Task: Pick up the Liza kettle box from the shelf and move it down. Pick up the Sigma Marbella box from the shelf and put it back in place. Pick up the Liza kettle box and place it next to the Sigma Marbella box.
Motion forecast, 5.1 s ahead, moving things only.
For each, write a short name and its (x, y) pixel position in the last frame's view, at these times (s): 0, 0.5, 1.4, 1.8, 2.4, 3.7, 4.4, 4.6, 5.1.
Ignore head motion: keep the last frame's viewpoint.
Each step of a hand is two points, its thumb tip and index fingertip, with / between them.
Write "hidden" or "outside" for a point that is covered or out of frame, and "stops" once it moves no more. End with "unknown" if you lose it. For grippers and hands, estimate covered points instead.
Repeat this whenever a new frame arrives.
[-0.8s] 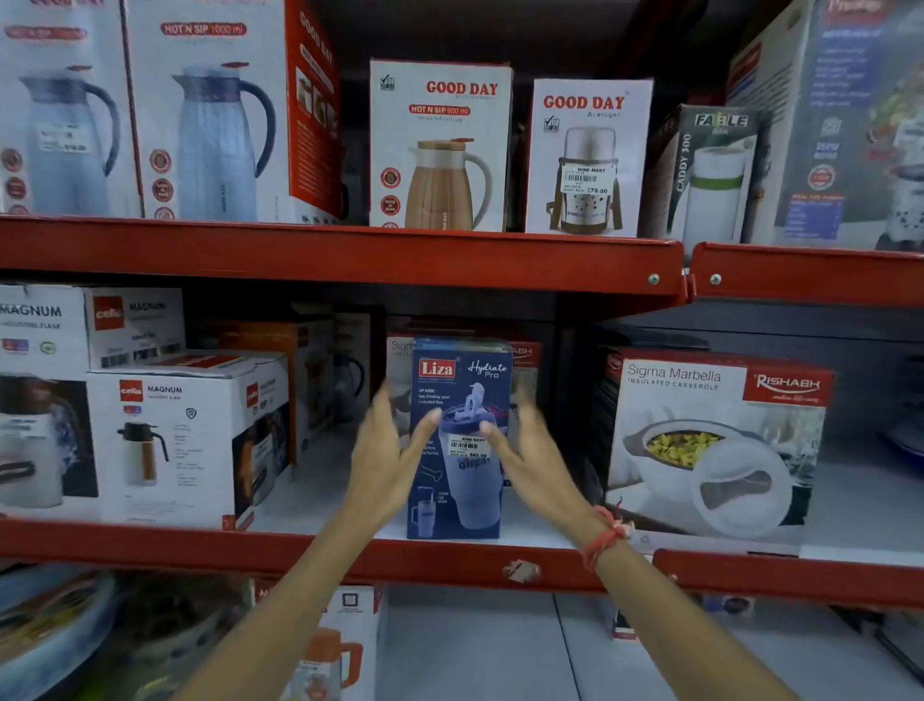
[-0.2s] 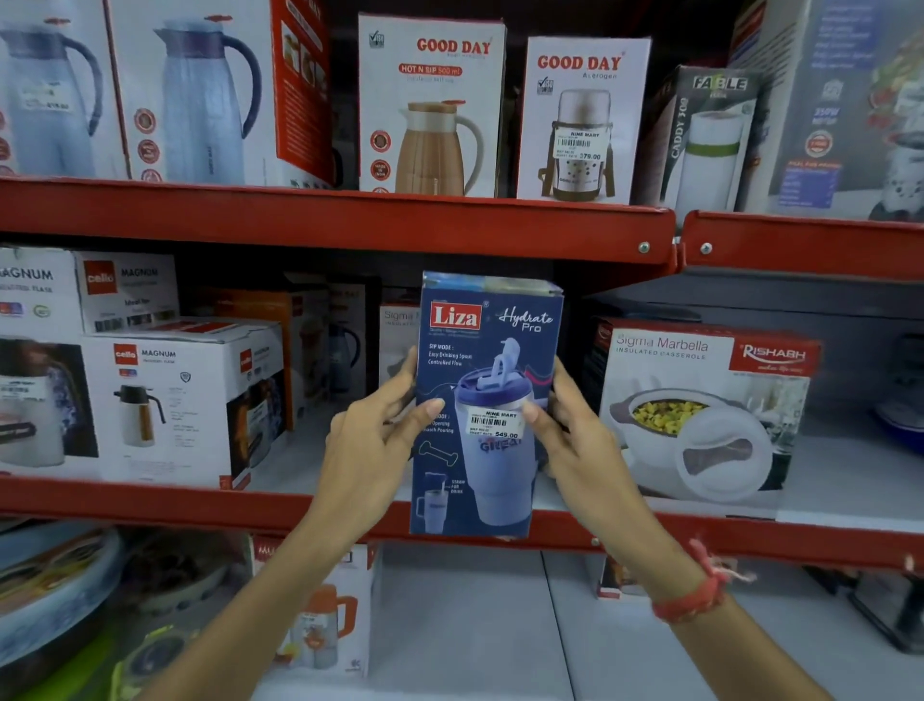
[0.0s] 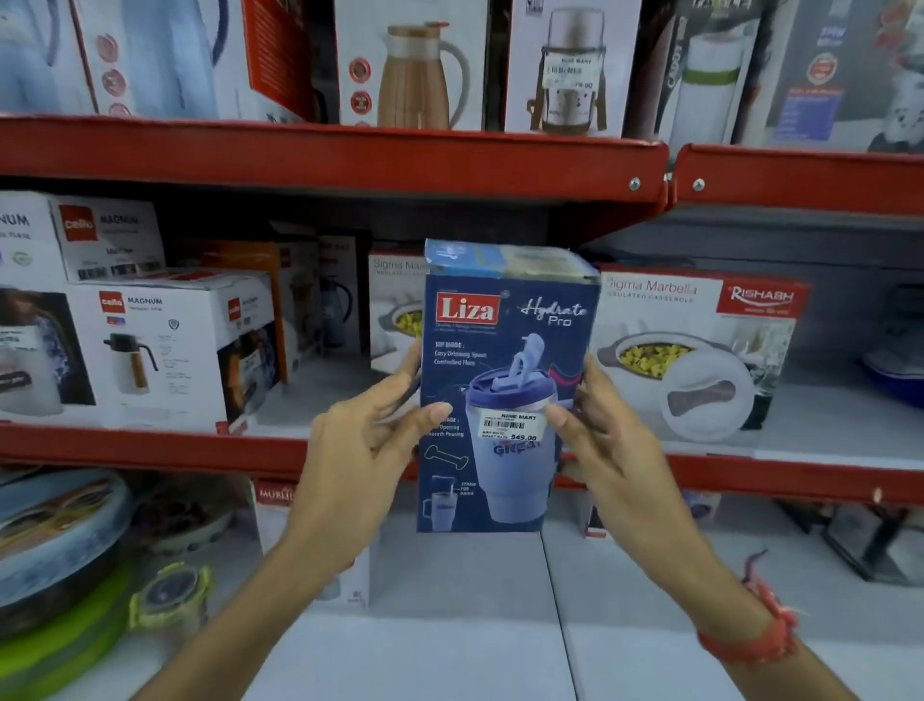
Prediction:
blue Liza Hydrate Pro box: (500, 393) (532, 595) stops
white and red Sigma Marbella casserole box: (687, 358) (687, 358) (687, 358) (687, 358) (654, 335) (465, 333) (447, 350) stops
left hand: (441, 411)/(432, 333) (478, 621)/(476, 562) (506, 540)/(486, 518) (585, 378)/(556, 349) (567, 366)/(541, 310) (391, 358)/(368, 314) (378, 383)/(348, 339) (364, 394)/(326, 354) (496, 654)/(464, 587)
right hand: (549, 409)/(561, 338) (579, 622)/(588, 553) (647, 523)/(638, 496) (748, 383)/(781, 372) (723, 359)/(724, 330) (532, 357)/(553, 326) (515, 373)/(534, 345) (546, 401)/(559, 377) (519, 673)/(554, 585)

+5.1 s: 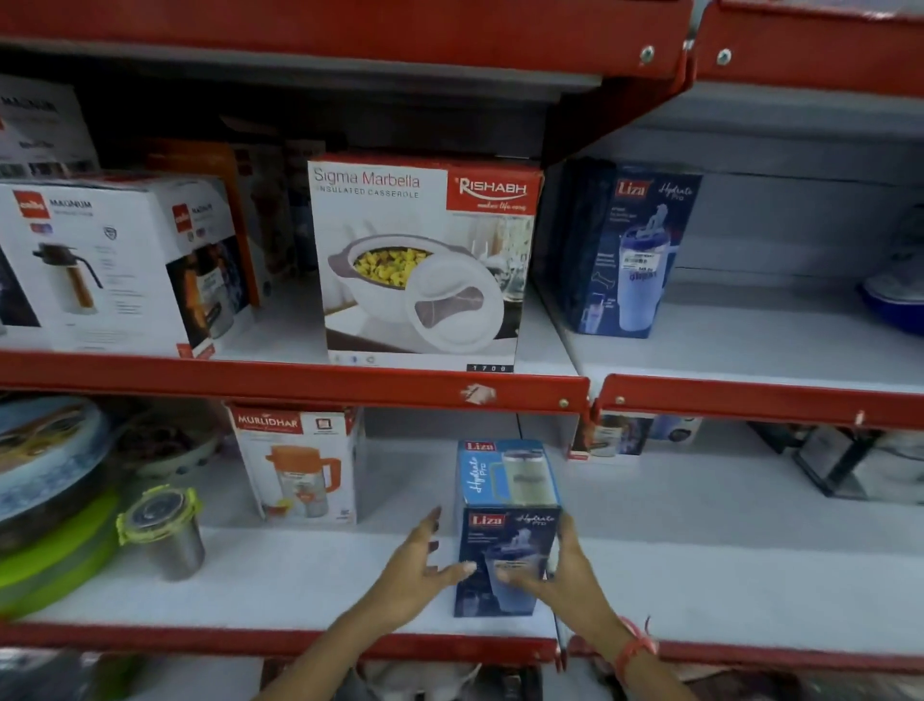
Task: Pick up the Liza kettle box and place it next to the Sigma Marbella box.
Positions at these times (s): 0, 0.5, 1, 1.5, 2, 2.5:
blue Liza Hydrate Pro box: (505, 535) (491, 536) (617, 246) (664, 251) (674, 268) (671, 280)
left hand: (475, 562)/(446, 504) (452, 545)/(444, 480) (512, 257)/(498, 114) (564, 268)/(554, 136) (633, 265)/(604, 205) (637, 262)/(618, 239)
right hand: (497, 577)/(534, 501) (520, 564)/(537, 497) (731, 265)/(744, 132) (779, 290)/(773, 172) (726, 271)/(730, 217) (716, 276)/(717, 249)

